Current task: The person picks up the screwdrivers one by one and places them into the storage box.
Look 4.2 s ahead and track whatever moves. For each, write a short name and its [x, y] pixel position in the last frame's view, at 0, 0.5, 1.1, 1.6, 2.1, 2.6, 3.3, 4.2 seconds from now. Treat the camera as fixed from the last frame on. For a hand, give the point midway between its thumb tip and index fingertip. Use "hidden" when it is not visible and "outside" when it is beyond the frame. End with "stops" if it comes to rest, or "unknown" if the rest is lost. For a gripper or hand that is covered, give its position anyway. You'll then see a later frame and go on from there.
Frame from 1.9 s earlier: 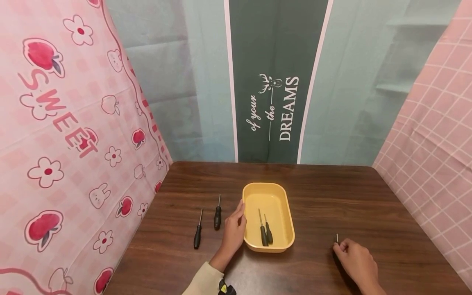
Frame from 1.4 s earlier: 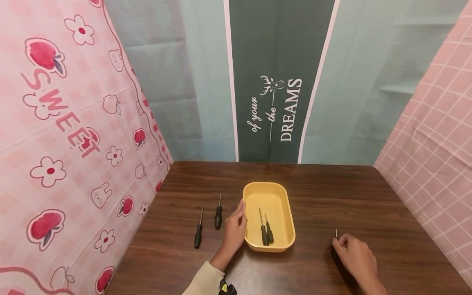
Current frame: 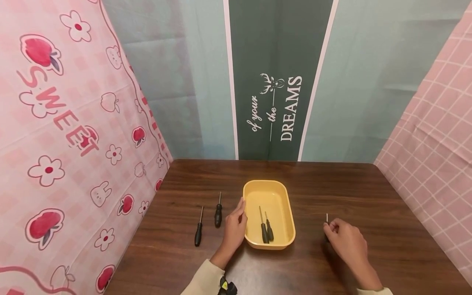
small black-handled screwdriver: [327, 225] [320, 225] [306, 221] [300, 221] [294, 220] [291, 220] [285, 219] [275, 217]
right hand: [335, 231] [327, 230] [314, 229] [308, 228] [303, 228] [299, 227] [293, 225] [282, 223]

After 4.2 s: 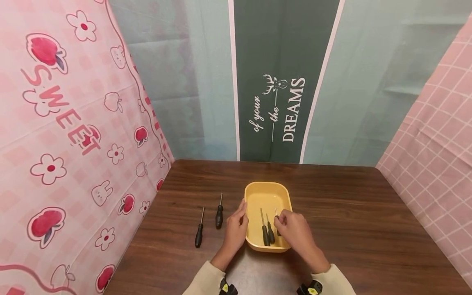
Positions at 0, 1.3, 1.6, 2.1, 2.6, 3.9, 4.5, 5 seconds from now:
small black-handled screwdriver: [277, 219] [267, 221] [266, 221] [265, 222] [262, 223] [260, 228] stops
right hand: [284, 225] [273, 228] [272, 229] [270, 229] [268, 229] [269, 234] stops

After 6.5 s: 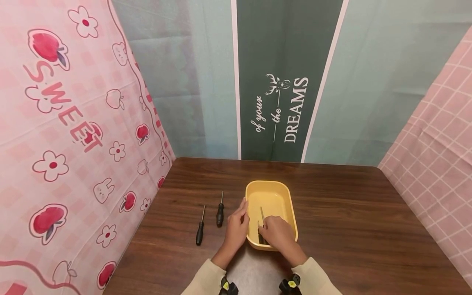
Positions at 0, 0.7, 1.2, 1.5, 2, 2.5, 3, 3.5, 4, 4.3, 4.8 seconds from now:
right hand: [269, 234] [271, 226] [279, 221] [283, 216] [289, 213] [297, 209] stops

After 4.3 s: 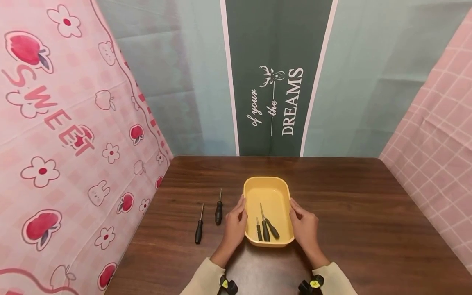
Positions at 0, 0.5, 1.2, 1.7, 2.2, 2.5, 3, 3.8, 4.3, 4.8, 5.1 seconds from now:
left hand: [250, 206] [250, 205] [239, 202] [225, 200] [218, 202] [214, 204] [207, 210] [206, 217] [204, 222] [203, 227] [204, 227]

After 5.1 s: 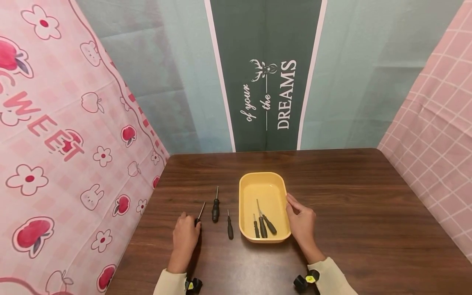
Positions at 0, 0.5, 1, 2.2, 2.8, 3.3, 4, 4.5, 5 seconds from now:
long slim black-handled screwdriver: [197, 221] [197, 221] [197, 221] [198, 220] [201, 218] [203, 216] [206, 215] [210, 213] [215, 210]
left hand: [200, 226] [200, 227] [200, 226] [201, 226] [205, 222] [208, 220] [210, 218] [215, 217] [220, 214]

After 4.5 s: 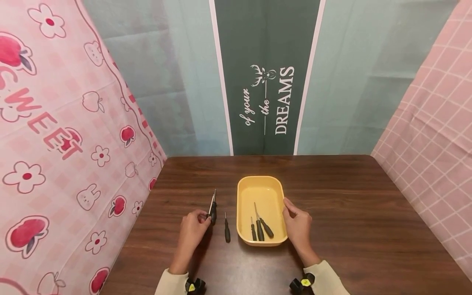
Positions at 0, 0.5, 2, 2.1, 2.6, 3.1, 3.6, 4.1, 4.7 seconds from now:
long slim black-handled screwdriver: [209, 215] [213, 212] [223, 208] [223, 207] [227, 205] [231, 203] [235, 202] [241, 205] [248, 207]
left hand: [212, 219] [217, 217] [228, 211] [228, 211] [231, 208] [236, 205] [241, 204] [247, 206] [254, 208]

